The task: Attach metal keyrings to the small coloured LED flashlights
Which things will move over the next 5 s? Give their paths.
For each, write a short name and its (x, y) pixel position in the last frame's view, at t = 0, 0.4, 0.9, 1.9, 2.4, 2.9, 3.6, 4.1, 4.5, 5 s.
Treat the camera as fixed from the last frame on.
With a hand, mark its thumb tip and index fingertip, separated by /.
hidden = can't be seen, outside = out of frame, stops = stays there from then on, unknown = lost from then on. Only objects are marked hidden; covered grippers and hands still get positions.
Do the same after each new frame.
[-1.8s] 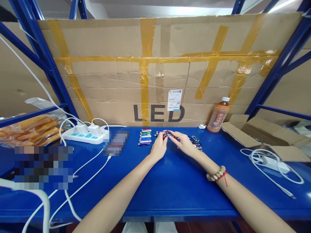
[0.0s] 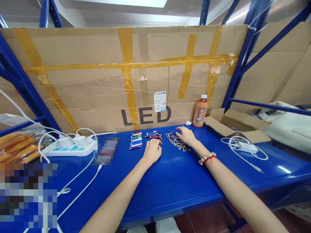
blue LED flashlight: (136, 148) (136, 148) (134, 148) (159, 145) (160, 143) (161, 147) (156, 141) (158, 142) stops
left hand: (159, 146)/(162, 145) (160, 147)/(162, 141) (146, 144)/(145, 139) (158, 146)/(159, 145) (161, 145)/(161, 144) (163, 146)/(162, 147) (159, 141)/(159, 142) (159, 143)/(160, 142) (159, 140)/(159, 140) (159, 140)/(161, 140)
right hand: (177, 133)/(175, 130) (180, 133)/(180, 132) (181, 137)/(181, 135) (175, 142)/(175, 141) (172, 143)/(172, 142) (171, 143)/(170, 143) (159, 139)/(159, 139) (158, 143)/(159, 144) (169, 141)/(170, 140) (171, 143)/(172, 144)

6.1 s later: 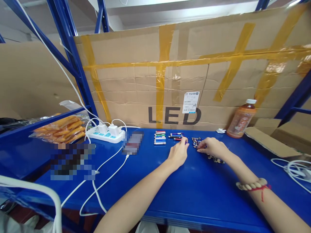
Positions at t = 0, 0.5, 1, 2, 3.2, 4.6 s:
right hand: (198, 149)/(197, 149) (189, 141)/(187, 142) (190, 138)/(188, 139) (197, 147)/(196, 147) (206, 134)/(205, 133) (198, 135)/(198, 136)

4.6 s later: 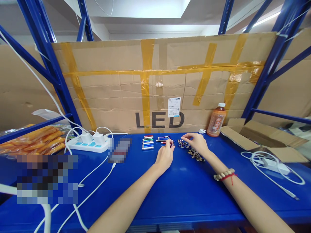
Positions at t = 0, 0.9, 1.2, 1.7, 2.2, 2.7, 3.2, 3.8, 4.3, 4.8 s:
blue LED flashlight: (171, 145) (175, 146) (173, 145) (174, 146) (173, 148) (171, 147) (174, 145) (175, 145) (177, 148) (176, 149)
metal keyring: (182, 138) (178, 144) (175, 143) (176, 145) (176, 147) (174, 147) (176, 144) (178, 143) (180, 148) (178, 149)
left hand: (173, 146)/(174, 143) (176, 148)/(178, 144) (174, 147)/(177, 144) (175, 148)/(177, 149) (174, 149)/(176, 149) (174, 149)/(175, 148) (175, 147)/(178, 144) (176, 148)/(179, 146) (177, 150)/(180, 151) (176, 150)/(179, 149)
right hand: (182, 137)/(182, 138) (178, 146)/(176, 143) (177, 146)/(175, 143) (178, 148)/(178, 147) (176, 148)/(178, 150) (174, 147)/(177, 149) (176, 144)/(177, 147) (180, 147)/(178, 146) (181, 150)/(183, 150) (179, 150)/(182, 151)

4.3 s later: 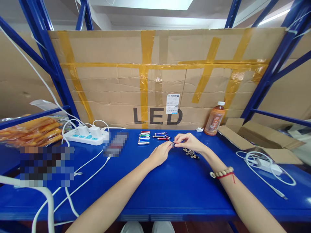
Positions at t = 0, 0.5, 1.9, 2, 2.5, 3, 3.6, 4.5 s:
left hand: (171, 146)/(175, 147) (170, 146)/(174, 146) (169, 143)/(172, 142) (169, 144)/(172, 143) (168, 145)/(169, 146) (169, 144)/(169, 145) (168, 142)/(171, 142) (170, 147)/(171, 147)
right hand: (175, 146)/(177, 146) (173, 146)/(176, 147) (172, 143)/(172, 142) (172, 144)/(173, 143) (171, 144)/(174, 145) (169, 141)/(176, 146) (172, 142)/(171, 141) (171, 145)/(175, 147)

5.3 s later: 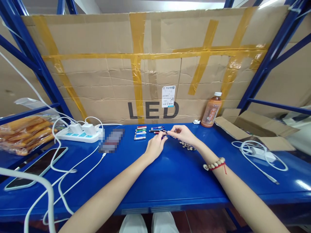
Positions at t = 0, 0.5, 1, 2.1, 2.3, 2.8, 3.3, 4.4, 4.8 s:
metal keyring: (167, 133) (180, 134) (177, 134) hidden hidden hidden hidden hidden hidden
right hand: (168, 131)/(172, 134) (182, 134)/(181, 133) (180, 134)/(175, 132) (179, 135)/(176, 134) (179, 135)/(176, 134) (176, 136)/(175, 135) (180, 135)/(177, 134) (181, 132)/(177, 130) (182, 132)/(179, 130)

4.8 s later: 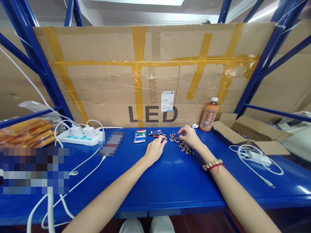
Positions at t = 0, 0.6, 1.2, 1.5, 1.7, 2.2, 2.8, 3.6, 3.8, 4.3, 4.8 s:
metal keyring: hidden (180, 137) (178, 131) (169, 134) (166, 136) (168, 139) (166, 139) (166, 141) (166, 141) (165, 137) (166, 139)
right hand: (181, 136)/(178, 134) (182, 134)/(180, 131) (178, 132)/(177, 130) (169, 135)/(170, 133) (167, 137)/(167, 137) (168, 141)/(169, 140) (167, 142)/(168, 141) (166, 141)/(169, 144) (165, 141)/(170, 143) (166, 138)/(166, 136) (166, 141)/(168, 142)

